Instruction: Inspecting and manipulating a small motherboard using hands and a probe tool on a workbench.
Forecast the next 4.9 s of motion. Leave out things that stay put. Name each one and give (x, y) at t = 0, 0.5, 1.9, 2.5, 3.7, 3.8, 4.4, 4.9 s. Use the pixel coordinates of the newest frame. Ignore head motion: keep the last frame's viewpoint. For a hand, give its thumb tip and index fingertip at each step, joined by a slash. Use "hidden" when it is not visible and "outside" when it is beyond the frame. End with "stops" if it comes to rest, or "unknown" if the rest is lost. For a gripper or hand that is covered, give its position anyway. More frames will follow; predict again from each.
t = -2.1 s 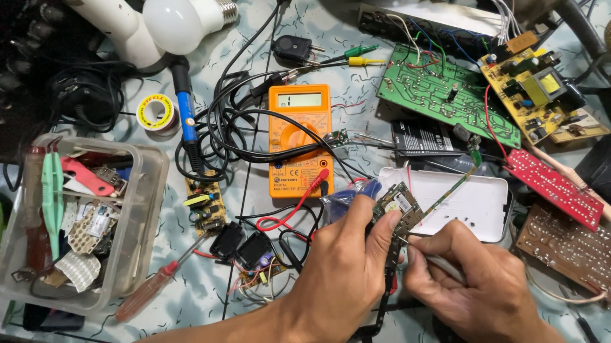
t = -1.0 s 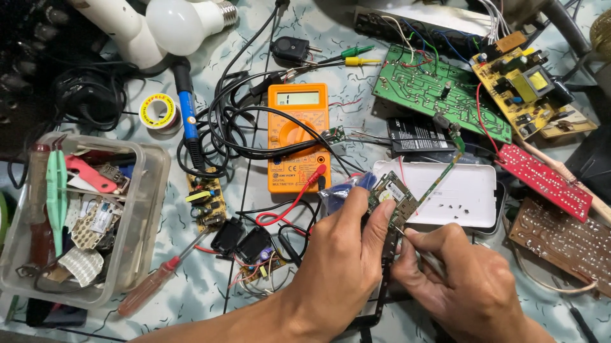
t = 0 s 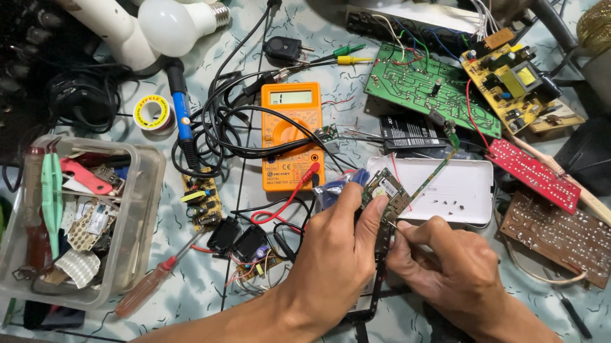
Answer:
silver probe tool: (418, 243) (415, 243) (419, 240) (418, 245) (397, 231) (398, 232) (428, 247) (426, 247)
right hand: (398, 240)/(409, 239) (394, 240)/(410, 241) (400, 236)/(411, 227) (400, 241)/(412, 236) (393, 239)/(405, 240) (391, 241)/(404, 240) (411, 240)/(418, 238) (405, 239)/(416, 242)

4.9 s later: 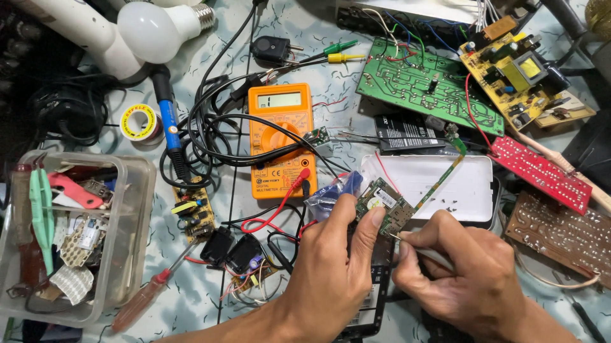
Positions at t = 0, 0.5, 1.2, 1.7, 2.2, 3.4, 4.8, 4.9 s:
small green phone motherboard: (386, 205) (387, 206) (390, 206) (393, 211) (387, 208) (390, 209) (378, 197) (377, 196)
silver probe tool: (426, 252) (424, 243) (423, 239) (419, 235) (413, 239) (411, 234) (412, 230) (446, 216)
left hand: (376, 217)/(359, 234) (376, 215)/(359, 233) (378, 222)/(362, 234) (382, 224)/(367, 233) (377, 222)/(362, 236) (378, 218)/(362, 236) (366, 202)/(354, 231) (365, 202)/(360, 226)
right hand: (404, 243)/(415, 247) (411, 255)/(410, 245) (428, 257)/(425, 236) (426, 240)/(419, 232) (461, 253)/(424, 227) (428, 248)/(416, 233) (420, 236)/(417, 228) (446, 228)/(438, 217)

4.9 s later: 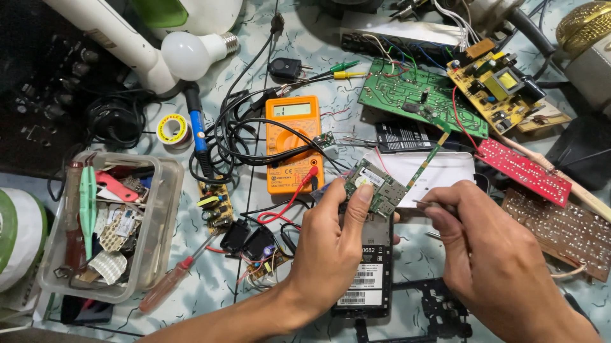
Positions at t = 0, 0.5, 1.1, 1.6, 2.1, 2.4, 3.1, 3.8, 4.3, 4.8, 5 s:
small green phone motherboard: (375, 187) (380, 191) (379, 192) (380, 194) (385, 199) (378, 189) (380, 194) (384, 199) (388, 201) (375, 186) (375, 185)
silver probe tool: (437, 206) (420, 236) (421, 240) (419, 252) (423, 246) (447, 226) (449, 210) (419, 217) (413, 221) (423, 201) (446, 184)
left hand: (364, 191)/(362, 214) (370, 197)/(356, 220) (370, 200)/(356, 219) (372, 205)/(356, 224) (375, 210)/(359, 226) (365, 200)/(356, 218) (364, 203)/(362, 211) (368, 207)/(358, 225) (374, 211)/(360, 228) (360, 193)/(361, 209) (360, 191)/(346, 219)
right hand: (437, 216)/(431, 208) (389, 236)/(395, 223) (393, 235)/(399, 226) (387, 230)/(392, 227) (396, 227)/(393, 227) (413, 243)/(430, 207) (446, 216)/(407, 206) (444, 211)/(432, 202) (428, 214)/(421, 219) (444, 200)/(439, 189) (469, 184)/(462, 174)

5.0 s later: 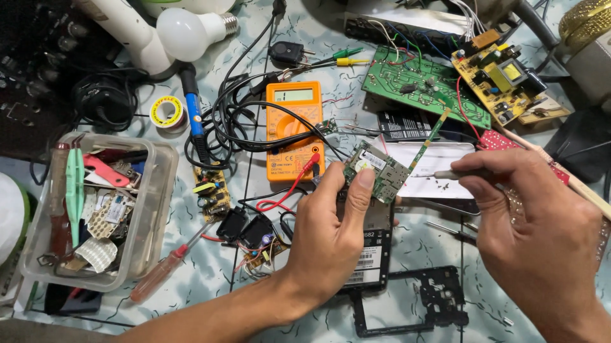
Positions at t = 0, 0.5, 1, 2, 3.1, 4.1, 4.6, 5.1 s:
small green phone motherboard: (379, 172) (392, 182) (398, 187) (422, 210) (423, 246) (417, 259) (427, 247) (415, 212)
silver probe tool: (447, 174) (423, 192) (428, 187) stops
black phone body with barcode labels: (369, 248) (369, 248) (369, 248) (369, 248) (369, 248) (384, 270) (392, 263) (389, 237)
left hand: (364, 178)/(349, 207) (381, 184)/(381, 186) (394, 197)/(378, 163) (391, 200)/(395, 194) (396, 215)/(404, 212) (410, 222)/(406, 215) (412, 219)/(415, 210) (398, 198)/(400, 177)
right hand: (472, 173)/(466, 163) (424, 204)/(431, 191) (412, 289)/(433, 281) (421, 293)/(428, 285) (456, 268)/(451, 242) (439, 308)/(413, 280) (455, 295)/(424, 265) (468, 216)/(471, 204)

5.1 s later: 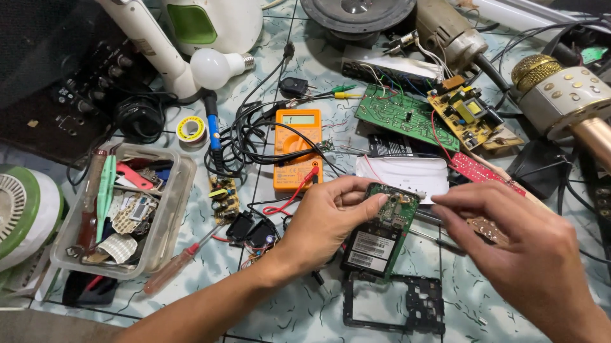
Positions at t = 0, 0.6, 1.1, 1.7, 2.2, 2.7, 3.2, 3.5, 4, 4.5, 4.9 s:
small green phone motherboard: (393, 208) (400, 209) (394, 213) (394, 221) (389, 229) stops
black phone body with barcode labels: (376, 238) (382, 237) (379, 241) (377, 251) (377, 264) (382, 260) stops
tiny metal component: hidden hidden hidden hidden (414, 205) (407, 210) (412, 227) (414, 230) (415, 231) (418, 233) (421, 233)
left hand: (383, 202)/(385, 188) (392, 211)/(392, 195) (398, 218)/(394, 198) (397, 219)/(392, 205) (395, 231)/(392, 209) (403, 218)/(401, 198) (409, 229)/(407, 214) (411, 230)/(407, 218) (412, 233)/(409, 220) (413, 237)/(409, 223) (411, 236)/(411, 225)
right hand: (436, 215)/(438, 205) (420, 213)/(424, 212) (412, 216)/(420, 213) (441, 202)/(441, 202) (431, 206)/(420, 203) (422, 215)/(412, 211) (424, 233)/(415, 231) (426, 238)/(418, 234) (430, 234)/(422, 239) (432, 239)/(421, 237) (434, 238)/(422, 238)

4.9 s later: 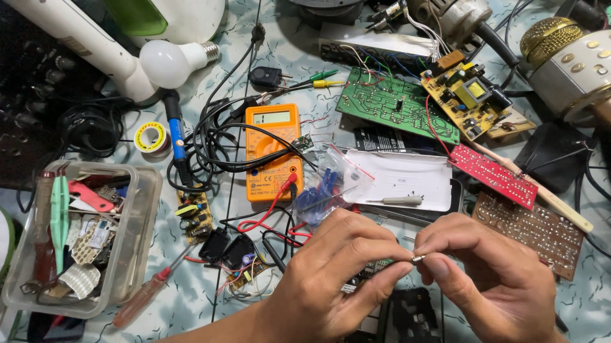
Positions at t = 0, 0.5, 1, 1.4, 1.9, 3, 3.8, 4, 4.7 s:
left hand: (404, 269)/(404, 255) (412, 278)/(408, 260) (414, 279)/(405, 259) (408, 271)/(401, 255) stops
right hand: (434, 260)/(421, 257) (435, 262)/(420, 260) (431, 265)/(422, 267) (429, 266)/(422, 270) (437, 265)/(422, 268) (424, 273)/(426, 262) stops

